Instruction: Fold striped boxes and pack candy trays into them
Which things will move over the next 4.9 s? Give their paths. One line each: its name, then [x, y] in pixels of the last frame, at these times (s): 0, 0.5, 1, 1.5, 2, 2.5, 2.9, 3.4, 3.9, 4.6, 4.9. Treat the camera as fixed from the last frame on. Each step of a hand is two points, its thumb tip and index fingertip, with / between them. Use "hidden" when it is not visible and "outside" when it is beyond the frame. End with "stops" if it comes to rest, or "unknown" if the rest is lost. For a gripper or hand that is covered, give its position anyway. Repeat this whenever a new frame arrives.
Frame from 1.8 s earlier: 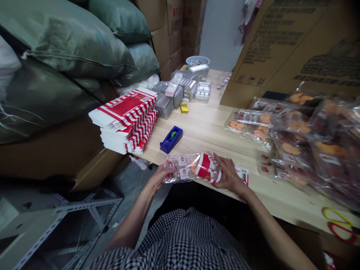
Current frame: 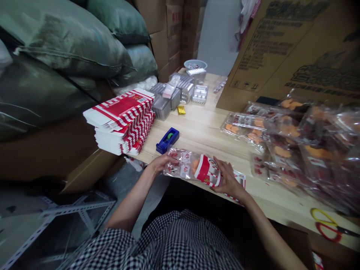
clear plastic candy tray: [186, 165] [188, 163] [194, 162] [195, 164] [190, 164] [191, 164] [192, 163] [192, 164] [192, 168] [190, 168] [192, 162]
red and white striped box: [214, 173] [218, 172] [218, 173] stops
left hand: [179, 163]/[183, 154] [181, 161]/[179, 152] [197, 178]/[200, 151] [197, 179]/[208, 156] [181, 159]/[177, 147] [184, 157]/[186, 149] [186, 158]/[190, 155] [196, 156]/[200, 151] [206, 158]/[207, 153] [205, 159]/[207, 158] [187, 153]/[188, 147]

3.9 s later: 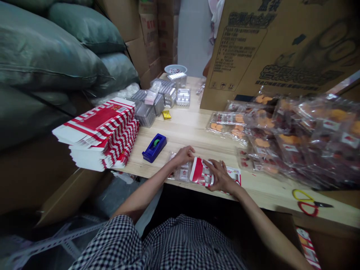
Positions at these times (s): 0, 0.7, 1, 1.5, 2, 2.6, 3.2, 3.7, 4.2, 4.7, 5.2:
red and white striped box: [211, 174] [209, 176] [210, 174] [210, 174] [214, 175] [217, 177] [215, 173] [232, 174] [242, 181] [243, 181] [256, 185]
left hand: [195, 160]/[196, 155] [195, 162]/[196, 160] [175, 158]/[176, 152] [190, 166]/[192, 167] [198, 172]/[197, 167] [199, 170]/[200, 169] [206, 164]/[201, 168] [238, 182]/[241, 168] [242, 180]/[255, 174] [248, 187]/[250, 178] [244, 182]/[255, 168]
right hand: [209, 188]/[204, 161] [206, 191]/[202, 163] [206, 188]/[202, 162] [204, 189]/[202, 162] [249, 179]/[244, 169] [246, 178]/[240, 169] [229, 180]/[229, 169] [224, 184]/[231, 169] [231, 190]/[229, 180] [233, 191]/[230, 178] [270, 181]/[262, 176]

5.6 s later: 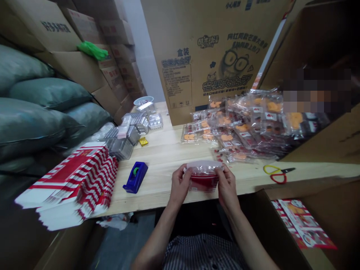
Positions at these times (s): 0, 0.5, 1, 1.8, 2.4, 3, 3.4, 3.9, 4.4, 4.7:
right hand: [216, 167]/[214, 168] [214, 166]/[214, 167] [214, 168]/[214, 169] [217, 166]/[215, 165] [218, 166]/[214, 164] [215, 165]/[218, 156] [220, 165]/[212, 159] [219, 162]/[218, 158] [219, 161]/[221, 162] [219, 160]/[219, 158]

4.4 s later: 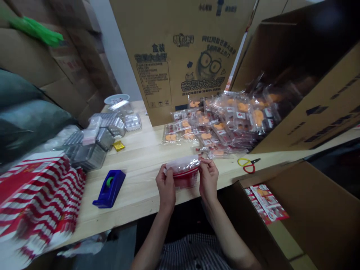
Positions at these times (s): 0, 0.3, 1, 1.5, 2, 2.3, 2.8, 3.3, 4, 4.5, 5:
red and white striped box: [184, 173] [182, 170] [181, 174] [177, 173] [178, 173] [178, 176] [176, 194] [180, 230] [179, 228] stops
left hand: [172, 168]/[174, 171] [173, 168]/[174, 170] [167, 168]/[168, 160] [164, 167]/[168, 165] [165, 166]/[169, 159] [164, 166]/[170, 164] [168, 174]/[172, 166] [166, 196]/[171, 191] [164, 202]/[169, 193] [165, 196]/[172, 194] [171, 195]/[176, 192]
right hand: [200, 161]/[202, 161] [200, 160]/[199, 158] [193, 162]/[192, 161] [193, 161]/[186, 157] [191, 164]/[188, 160] [192, 163]/[189, 164] [188, 166]/[185, 164] [180, 191]/[178, 189] [183, 193]/[178, 192] [181, 191]/[176, 192] [180, 191]/[176, 190]

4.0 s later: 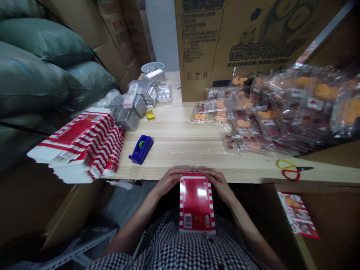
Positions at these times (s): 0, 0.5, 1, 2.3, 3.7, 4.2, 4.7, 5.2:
red and white striped box: [196, 202] [197, 202] [197, 202] [198, 205] [205, 160] [200, 160] stops
left hand: [186, 176]/[191, 170] [188, 171]/[194, 171] [194, 172]/[198, 171] [192, 183]/[197, 177] [194, 153]/[198, 152] [151, 156]/[138, 148] [139, 155]/[135, 157] [131, 154]/[131, 157]
right hand: [205, 174]/[200, 171] [205, 172]/[198, 171] [203, 171]/[198, 169] [210, 180]/[202, 175] [217, 162]/[211, 158] [215, 161]/[209, 156] [213, 164]/[209, 158] [213, 164]/[209, 158]

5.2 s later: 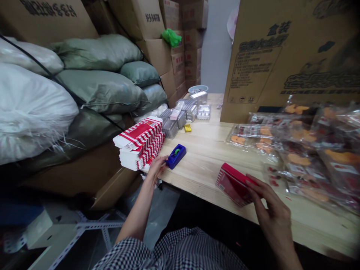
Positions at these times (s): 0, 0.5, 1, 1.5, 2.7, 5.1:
red and white striped box: [235, 185] [235, 184] [233, 180] [232, 178] [225, 186] outside
left hand: [169, 156]/[168, 159] [166, 165]/[166, 166] [238, 180]/[234, 168] [241, 175]/[225, 159] [211, 196]/[206, 180] [244, 211]/[235, 196]
right hand: [252, 192]/[246, 184] [252, 192]/[245, 183] [248, 186]/[242, 183] [250, 186]/[244, 172] [267, 226]/[263, 218] unknown

